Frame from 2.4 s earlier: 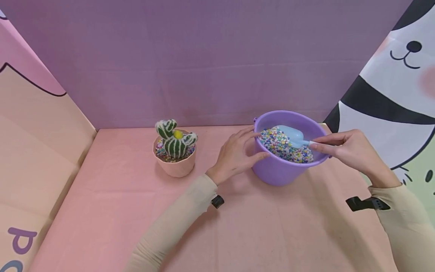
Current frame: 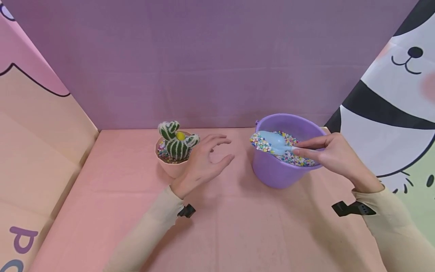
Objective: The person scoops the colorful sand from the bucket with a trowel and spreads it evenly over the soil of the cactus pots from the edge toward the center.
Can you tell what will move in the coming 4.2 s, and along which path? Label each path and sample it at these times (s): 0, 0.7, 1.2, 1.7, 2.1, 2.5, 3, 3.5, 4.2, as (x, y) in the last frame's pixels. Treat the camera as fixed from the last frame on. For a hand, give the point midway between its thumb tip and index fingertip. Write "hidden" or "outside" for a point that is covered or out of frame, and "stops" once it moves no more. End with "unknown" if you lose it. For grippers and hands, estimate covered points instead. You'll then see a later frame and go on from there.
light blue plastic trowel: (275, 144) (268, 146) (268, 145) (266, 146) (265, 148) (258, 150) (255, 151) (248, 151) (238, 151)
left hand: (240, 149) (231, 155) (220, 159) (202, 157) (181, 150) (172, 149) (173, 152) (174, 154) (175, 159)
right hand: (299, 149) (293, 151) (293, 150) (291, 152) (289, 153) (283, 154) (279, 155) (273, 155) (261, 155)

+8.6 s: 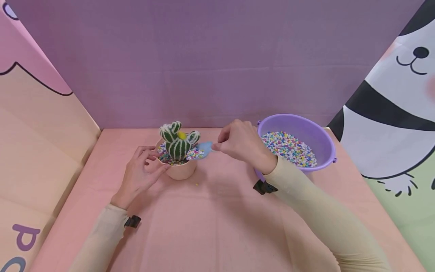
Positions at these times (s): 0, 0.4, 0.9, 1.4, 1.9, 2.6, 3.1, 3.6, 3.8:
light blue plastic trowel: (204, 150) (204, 149) (203, 150) (204, 149) (204, 150) (210, 151) (225, 136) (257, 126) (267, 127)
left hand: (174, 161) (175, 161) (175, 161) (175, 161) (175, 161) (176, 165) (180, 166) (191, 163) (199, 162)
right hand: (223, 148) (223, 147) (222, 146) (223, 146) (225, 145) (232, 151) (249, 141) (281, 133) (292, 134)

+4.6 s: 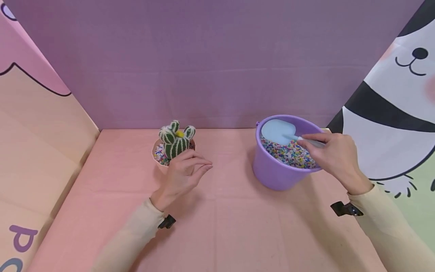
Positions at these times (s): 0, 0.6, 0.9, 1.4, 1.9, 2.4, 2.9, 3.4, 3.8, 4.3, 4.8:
light blue plastic trowel: (281, 132) (289, 135) (290, 138) (292, 138) (290, 141) (283, 145) (283, 144) (289, 139) (290, 140) (290, 140) (286, 141)
left hand: (220, 165) (240, 167) (253, 164) (269, 149) (274, 148) (274, 149) (274, 150) (273, 150) (274, 150) (273, 147) (265, 146)
right hand: (305, 140) (312, 141) (314, 143) (315, 144) (312, 145) (303, 149) (303, 148) (313, 146) (315, 147) (315, 147) (311, 148)

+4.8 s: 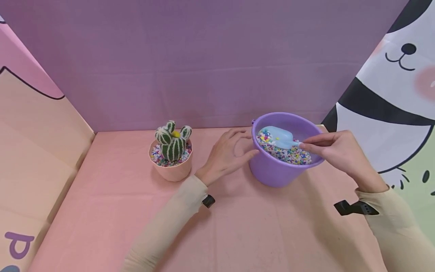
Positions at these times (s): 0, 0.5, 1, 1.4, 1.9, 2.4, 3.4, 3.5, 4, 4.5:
light blue plastic trowel: (281, 138) (274, 141) (270, 142) (265, 144) (260, 146) (251, 147) (235, 150) (234, 150) (227, 151) (216, 153)
left hand: (261, 144) (250, 147) (238, 151) (228, 153) (212, 157) (189, 158) (163, 154) (164, 153) (164, 154) (164, 157)
right hand: (306, 145) (298, 145) (294, 147) (290, 148) (284, 150) (276, 150) (261, 152) (259, 152) (252, 153) (240, 154)

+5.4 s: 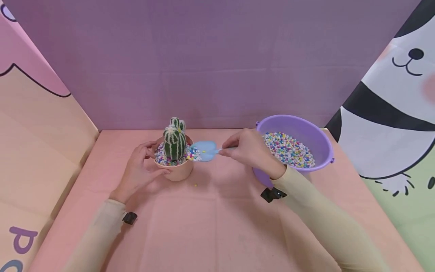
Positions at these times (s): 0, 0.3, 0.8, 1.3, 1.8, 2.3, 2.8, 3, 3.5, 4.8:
light blue plastic trowel: (206, 151) (204, 150) (202, 148) (198, 151) (195, 156) (198, 152) (202, 144) (201, 141) (199, 142) (197, 141)
right hand: (228, 150) (224, 148) (222, 147) (218, 151) (215, 154) (218, 150) (221, 142) (221, 140) (220, 142) (220, 146)

